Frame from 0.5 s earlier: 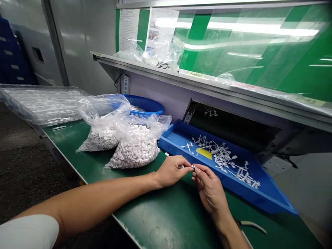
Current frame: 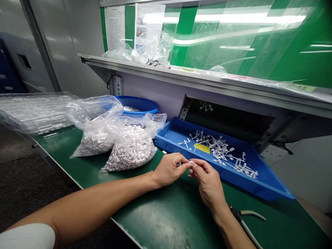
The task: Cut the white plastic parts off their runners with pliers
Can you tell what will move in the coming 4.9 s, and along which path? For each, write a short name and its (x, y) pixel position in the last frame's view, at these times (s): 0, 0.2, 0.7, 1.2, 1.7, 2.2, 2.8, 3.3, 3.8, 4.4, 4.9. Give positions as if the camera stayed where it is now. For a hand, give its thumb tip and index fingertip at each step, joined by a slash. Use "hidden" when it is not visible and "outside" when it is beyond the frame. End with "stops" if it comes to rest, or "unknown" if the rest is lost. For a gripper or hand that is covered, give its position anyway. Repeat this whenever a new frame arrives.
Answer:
handful of small white plastic parts: (178, 164) (178, 164) (177, 163) (179, 163) hidden hidden (168, 156) hidden hidden (170, 165) hidden
left hand: (191, 164)/(190, 166) (191, 164)/(190, 167) (191, 164)/(189, 166) (193, 166)/(192, 164) (192, 165)/(191, 167) (190, 164)/(190, 168) (173, 149)/(172, 150) (187, 164)/(187, 164) (190, 167)/(194, 160) (188, 164)/(191, 162) (190, 163)/(187, 170)
right hand: (193, 163)/(191, 162) (192, 164)/(190, 162) (193, 166)/(188, 162) (192, 164)/(188, 164) (191, 168)/(188, 173) (191, 170)/(189, 175) (192, 164)/(191, 165) (189, 164)/(187, 166) (191, 162)/(188, 166) (190, 163)/(188, 165) (192, 166)/(188, 161)

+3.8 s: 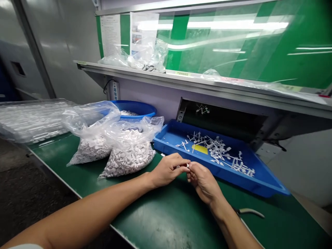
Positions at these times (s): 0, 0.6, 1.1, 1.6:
left hand: (188, 168)/(192, 162) (186, 166)/(190, 164) (188, 164)/(186, 172) (187, 163)/(184, 170)

